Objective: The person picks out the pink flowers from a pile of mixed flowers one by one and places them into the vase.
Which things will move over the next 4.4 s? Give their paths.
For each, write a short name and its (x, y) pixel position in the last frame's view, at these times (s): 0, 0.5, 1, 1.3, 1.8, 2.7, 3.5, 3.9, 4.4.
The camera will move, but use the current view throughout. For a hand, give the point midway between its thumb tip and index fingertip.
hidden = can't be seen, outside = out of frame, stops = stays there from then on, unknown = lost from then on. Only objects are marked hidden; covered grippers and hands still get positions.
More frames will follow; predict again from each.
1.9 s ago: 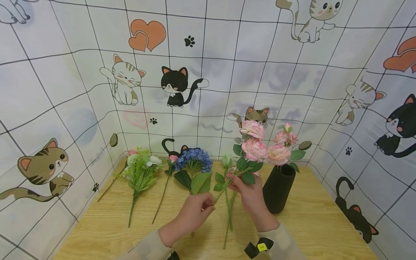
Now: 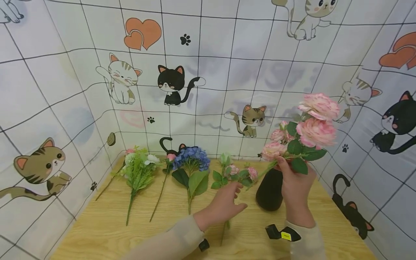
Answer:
pink two-bloom flower stem: (304, 145) (325, 146) (347, 149) (358, 151) (376, 155) (357, 150) (327, 147) (315, 145) (306, 141)
black vase: (270, 190) (270, 190) (270, 190) (270, 190) (277, 182) (276, 180) (273, 179) stops
left hand: (248, 196) (259, 193) (268, 185) (273, 182) (276, 182) (275, 185) (275, 185) unknown
right hand: (281, 155) (300, 150) (316, 149) (327, 149) (340, 150) (326, 151) (306, 153) (299, 154) (296, 157)

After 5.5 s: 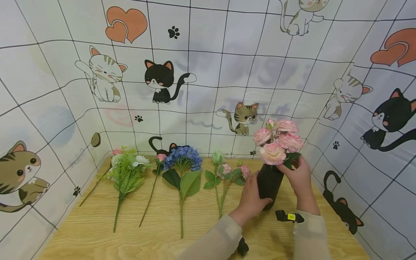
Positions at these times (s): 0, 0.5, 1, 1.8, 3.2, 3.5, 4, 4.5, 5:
right hand: (286, 155) (282, 158) (280, 162) (273, 167) (271, 167) (272, 166) stops

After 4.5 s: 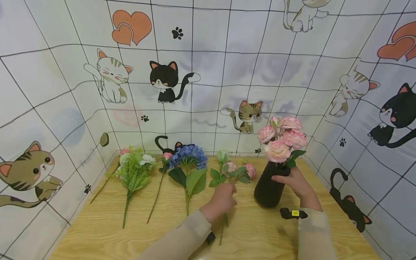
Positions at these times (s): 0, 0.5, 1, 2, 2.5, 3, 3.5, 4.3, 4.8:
pink flower stem with bud: (235, 178) (235, 178) (234, 178) (234, 171) (235, 158) (233, 148) (229, 139) (230, 131) (240, 133)
left hand: (239, 197) (228, 200) (230, 208) (222, 201) (222, 192) (223, 182) (224, 174) (228, 169) (236, 174)
right hand: (278, 163) (279, 163) (279, 163) (278, 164) (281, 165) (297, 159) (315, 149) (302, 149) (269, 154)

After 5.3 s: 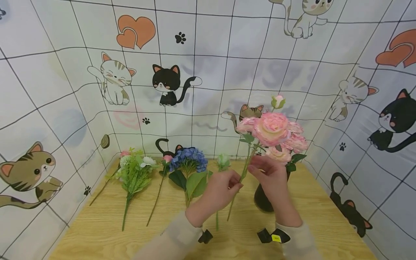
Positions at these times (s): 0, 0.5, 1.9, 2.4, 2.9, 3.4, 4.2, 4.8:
pink flower stem with bud: (258, 143) (267, 148) (270, 149) (291, 147) (319, 145) (350, 148) (378, 153) (393, 158)
black vase: (262, 197) (262, 197) (262, 197) (262, 197) (262, 197) (262, 197) (262, 197) (277, 181)
left hand: (245, 184) (249, 187) (249, 187) (251, 188) (251, 191) (260, 185) (273, 183) (273, 190)
right hand: (253, 163) (252, 164) (256, 164) (271, 158) (296, 155) (320, 155) (350, 152) (359, 155)

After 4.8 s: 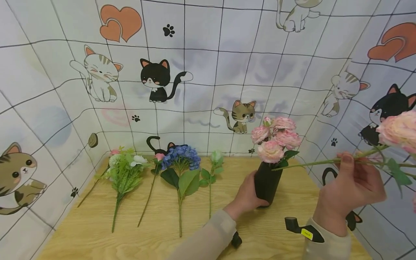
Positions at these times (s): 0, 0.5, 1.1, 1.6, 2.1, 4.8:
pink flower stem with bud: (384, 155) (375, 155) (350, 150) (327, 146) (307, 143) (284, 160)
right hand: (350, 152) (340, 150) (320, 147) (306, 146) (299, 143) (294, 158)

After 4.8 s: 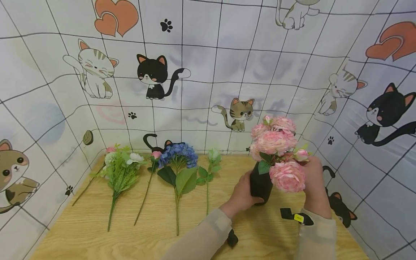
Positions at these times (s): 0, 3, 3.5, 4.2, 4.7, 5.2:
pink flower stem with bud: (281, 158) (267, 154) stops
left hand: (261, 184) (260, 185) (259, 185) (253, 182) (234, 177) (206, 173)
right hand: (292, 156) (268, 171) unknown

